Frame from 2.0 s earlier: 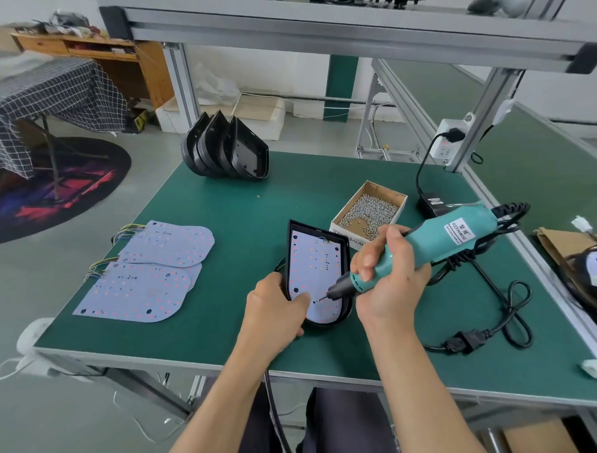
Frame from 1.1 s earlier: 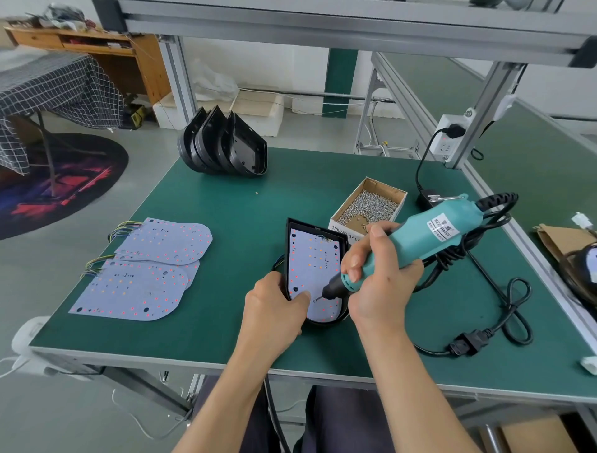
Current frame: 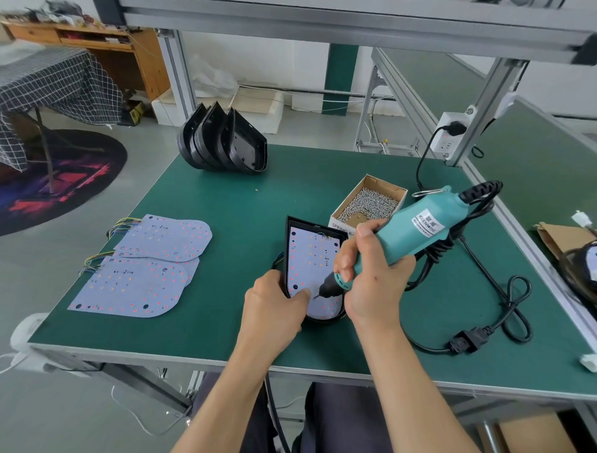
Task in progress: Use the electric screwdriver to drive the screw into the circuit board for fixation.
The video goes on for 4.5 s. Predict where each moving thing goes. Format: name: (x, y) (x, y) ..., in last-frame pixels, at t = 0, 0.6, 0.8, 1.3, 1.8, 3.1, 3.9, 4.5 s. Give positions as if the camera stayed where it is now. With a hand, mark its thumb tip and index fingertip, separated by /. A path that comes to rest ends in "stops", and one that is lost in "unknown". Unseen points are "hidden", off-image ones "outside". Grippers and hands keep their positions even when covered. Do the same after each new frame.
teal electric screwdriver: (399, 238) (413, 237) (451, 235) (439, 281) (435, 280) (444, 270) (440, 269) (431, 272)
black casing with circuit board and cable: (314, 269) (315, 269) (317, 268) (328, 266) stops
left hand: (304, 289)/(289, 297) (302, 290)/(288, 297) (305, 286)/(291, 296) (338, 210)/(341, 214) (363, 223)/(367, 221) (328, 281)/(338, 289) (323, 285)/(333, 297) (320, 292)/(325, 297)
right hand: (359, 226)/(362, 235) (370, 224)/(367, 227) (423, 213)/(411, 215) (437, 254)/(426, 256) (431, 253)/(419, 258) (453, 238)/(439, 242) (455, 237)/(441, 243) (445, 241)/(429, 248)

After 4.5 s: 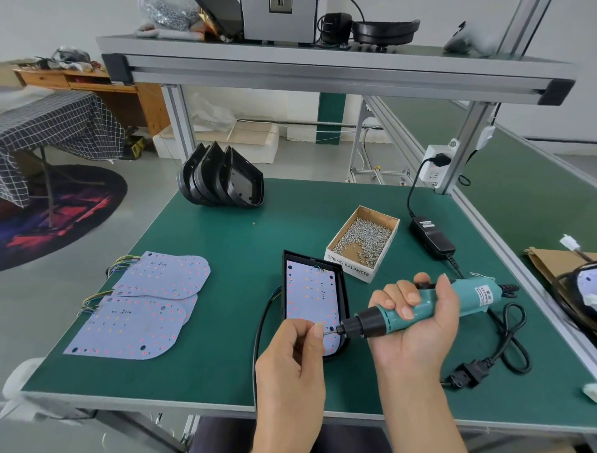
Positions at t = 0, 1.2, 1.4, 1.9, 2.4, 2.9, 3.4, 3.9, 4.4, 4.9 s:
teal electric screwdriver: (424, 305) (391, 241) (383, 235) (374, 230) (368, 226) (366, 226) (364, 225) (361, 224) (371, 226) (439, 288)
left hand: (317, 330)/(322, 334) (292, 290)/(281, 299) (291, 293)/(279, 300) (292, 292)/(278, 301) (290, 291)/(277, 301) (289, 291)/(275, 302) (289, 290)/(276, 301) (289, 290)/(274, 302) (295, 293)/(280, 302) (299, 276)/(279, 292)
right hand: (435, 274)/(420, 281) (377, 218)/(369, 226) (363, 213)/(356, 222) (352, 210)/(347, 220) (343, 208)/(339, 217) (339, 210)/(338, 218) (337, 210)/(336, 218) (334, 208)/(333, 217) (345, 208)/(342, 215) (431, 259)/(420, 262)

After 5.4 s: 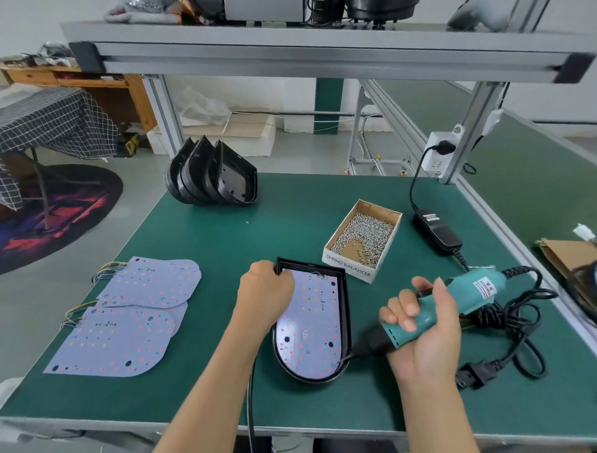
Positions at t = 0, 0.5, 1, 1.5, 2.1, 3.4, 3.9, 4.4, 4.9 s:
teal electric screwdriver: (434, 309) (428, 310) (434, 319) (432, 316) (454, 315) (455, 302) (443, 302) (443, 258) (427, 247)
black casing with circuit board and cable: (312, 320) (315, 321) (329, 317) (329, 317) (329, 317) (329, 317) (329, 317) (315, 320) (316, 318)
left hand: (280, 275)/(269, 282) (292, 265)/(273, 288) (356, 249)/(362, 252) (354, 250)/(355, 255) (341, 256)/(343, 266) (334, 312)/(344, 317) (342, 321)/(341, 303) (298, 292)/(269, 286) (300, 296)/(277, 297)
right hand: (429, 279)/(414, 283) (429, 278)/(409, 283) (429, 287)/(411, 292) (425, 286)/(408, 291) (464, 280)/(448, 285) (476, 263)/(458, 273) (463, 263)/(447, 273) (438, 231)/(427, 239) (404, 223)/(397, 239)

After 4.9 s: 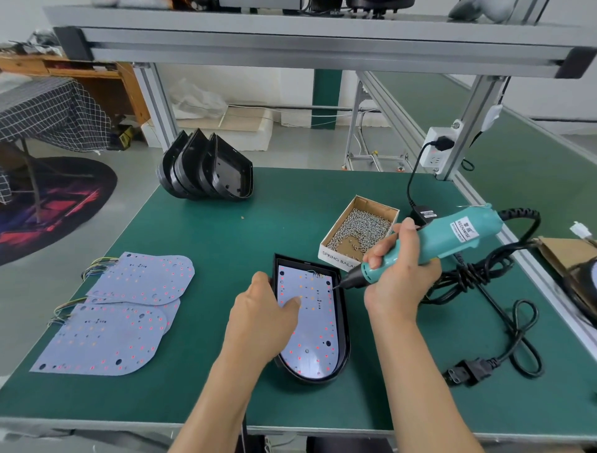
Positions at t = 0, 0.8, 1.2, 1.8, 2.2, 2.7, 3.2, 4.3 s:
right hand: (401, 220)/(395, 236) (401, 222)/(392, 235) (395, 222)/(388, 240) (395, 224)/(387, 242) (392, 226)/(389, 246) (387, 225)/(387, 234) (385, 225)/(387, 232) (397, 215)/(392, 226)

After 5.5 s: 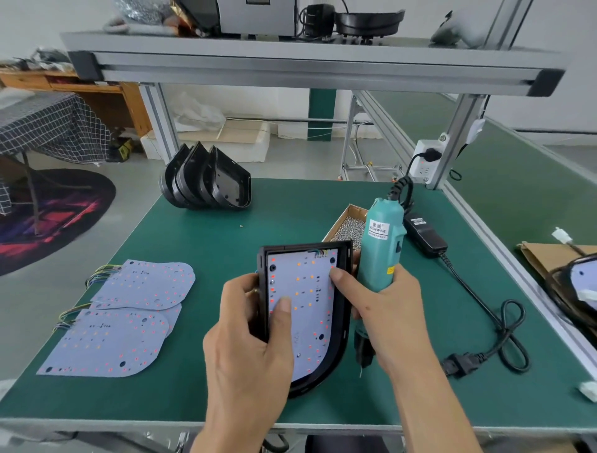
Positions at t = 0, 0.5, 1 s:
teal electric screwdriver: (378, 271) (378, 299) (380, 301)
black casing with circuit board and cable: (304, 316) (295, 322) (293, 342)
left hand: (288, 300)/(273, 287) (270, 301)/(259, 292) (268, 315)/(257, 308)
right hand: (332, 270)/(348, 267) (363, 271)/(360, 275) (371, 285)/(391, 292)

